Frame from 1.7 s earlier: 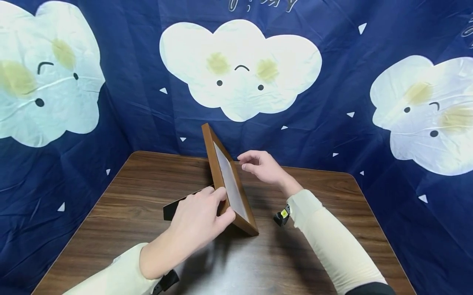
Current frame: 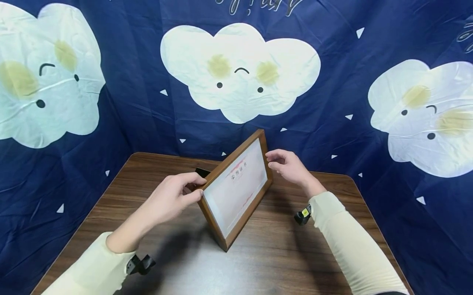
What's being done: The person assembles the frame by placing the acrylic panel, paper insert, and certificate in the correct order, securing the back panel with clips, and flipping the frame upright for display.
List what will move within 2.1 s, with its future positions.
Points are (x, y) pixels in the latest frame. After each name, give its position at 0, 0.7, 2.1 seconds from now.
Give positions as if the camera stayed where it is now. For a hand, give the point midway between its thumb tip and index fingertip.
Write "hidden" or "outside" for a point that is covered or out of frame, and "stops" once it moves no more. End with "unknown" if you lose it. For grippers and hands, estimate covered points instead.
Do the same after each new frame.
left hand: (197, 190) (196, 171) (192, 151)
right hand: (261, 160) (285, 146) (296, 166)

